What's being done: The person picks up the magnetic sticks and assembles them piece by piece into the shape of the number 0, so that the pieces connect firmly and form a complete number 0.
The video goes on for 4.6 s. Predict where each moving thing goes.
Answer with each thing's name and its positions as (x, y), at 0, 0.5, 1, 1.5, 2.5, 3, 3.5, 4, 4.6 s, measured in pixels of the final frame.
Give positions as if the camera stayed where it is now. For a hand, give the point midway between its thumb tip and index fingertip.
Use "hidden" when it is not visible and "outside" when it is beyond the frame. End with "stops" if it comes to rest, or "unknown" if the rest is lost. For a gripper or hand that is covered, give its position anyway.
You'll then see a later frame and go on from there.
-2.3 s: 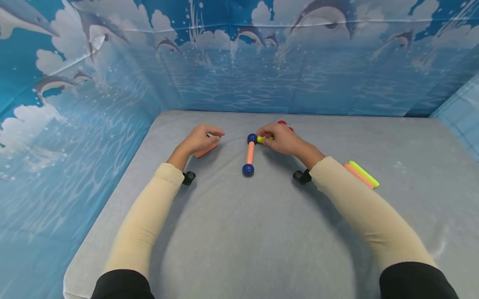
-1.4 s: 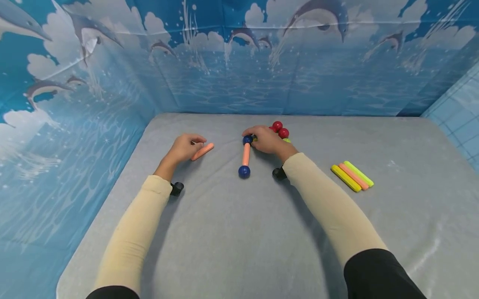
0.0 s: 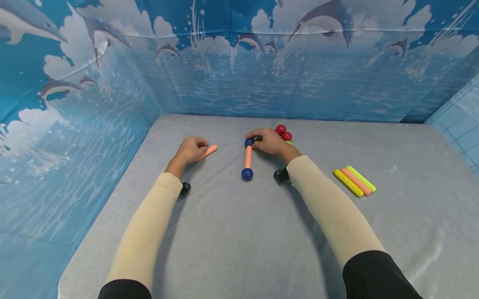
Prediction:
salmon-pink magnetic stick: (207, 153) (208, 152) (210, 155) (213, 159) (242, 193) stops
left hand: (215, 147) (218, 150) (218, 153) (222, 159) (252, 183) stops
right hand: (256, 142) (257, 142) (256, 142) (256, 143) (257, 140) (257, 140) (256, 140) (256, 140) (267, 138)

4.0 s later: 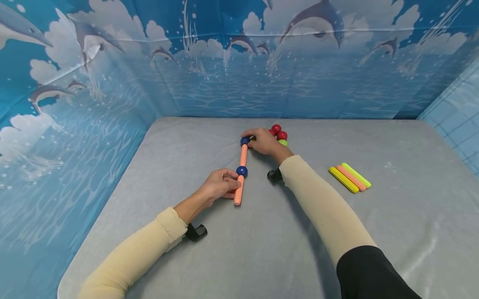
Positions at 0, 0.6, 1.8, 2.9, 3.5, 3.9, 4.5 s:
red magnetic ball: (282, 135) (282, 135) (282, 135) (282, 135) (290, 136) (286, 157) (258, 207)
left hand: (248, 182) (247, 183) (244, 167) (251, 170) stops
right hand: (252, 140) (261, 138) (301, 144) (291, 136) (296, 137) (292, 159) (263, 211)

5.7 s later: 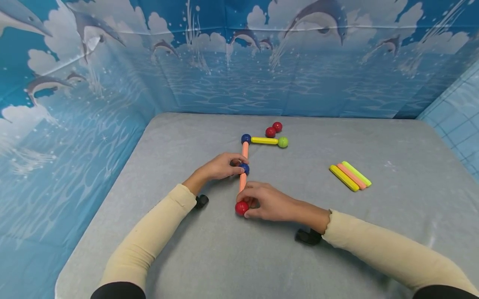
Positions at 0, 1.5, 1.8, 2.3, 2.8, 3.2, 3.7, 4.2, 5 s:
yellow magnetic stick: (344, 178) (344, 178) (344, 178) (344, 178) (339, 176) (337, 178) (334, 179) (309, 188) (282, 206)
left hand: (253, 167) (253, 168) (249, 166) (242, 194) (245, 210) (248, 212) stops
right hand: (248, 211) (251, 210) (277, 197) (340, 176) (347, 180) (344, 181) (338, 181) (313, 188) (286, 206)

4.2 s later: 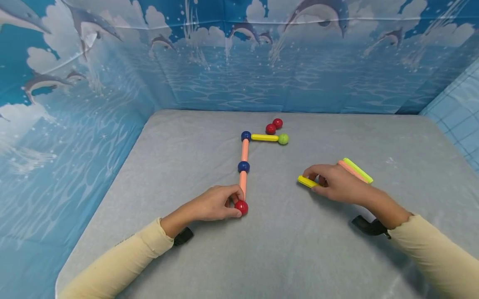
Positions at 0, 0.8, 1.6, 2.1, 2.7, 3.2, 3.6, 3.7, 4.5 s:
yellow magnetic stick: (311, 184) (284, 202) (267, 208) stops
right hand: (314, 184) (287, 203) (268, 209) (264, 209) (266, 206) (284, 167) (286, 130) (285, 128) (278, 129)

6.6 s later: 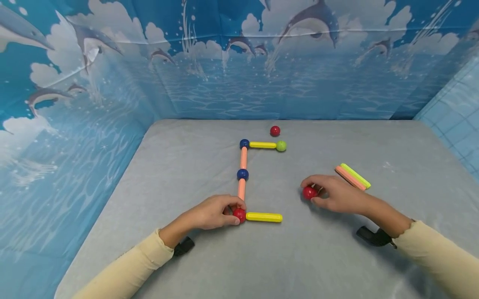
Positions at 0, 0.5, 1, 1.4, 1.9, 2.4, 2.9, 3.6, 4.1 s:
red magnetic ball: (310, 192) (301, 208) (295, 216) (292, 219) stops
left hand: (250, 218) (249, 218) (249, 219) (249, 219) (249, 219) (249, 219) (247, 203) (251, 174) (251, 173)
right hand: (314, 195) (307, 210) (299, 219) (295, 222) (292, 223) (292, 223) (303, 209) (357, 175) (345, 177)

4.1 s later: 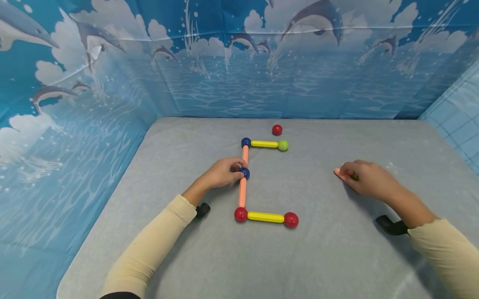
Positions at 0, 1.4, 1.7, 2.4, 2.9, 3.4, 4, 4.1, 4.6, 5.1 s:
salmon-pink magnetic stick: (347, 179) (330, 192) (318, 192) (307, 188) (297, 190) (293, 191) (292, 194) stops
left hand: (253, 172) (252, 171) (252, 171) (253, 172) (252, 172) (253, 172) (253, 172) (253, 172) (253, 171) (269, 138)
right hand: (347, 176) (329, 184) (319, 181) (309, 177) (301, 180) (298, 181) (298, 184) (298, 184) (297, 185) (294, 185)

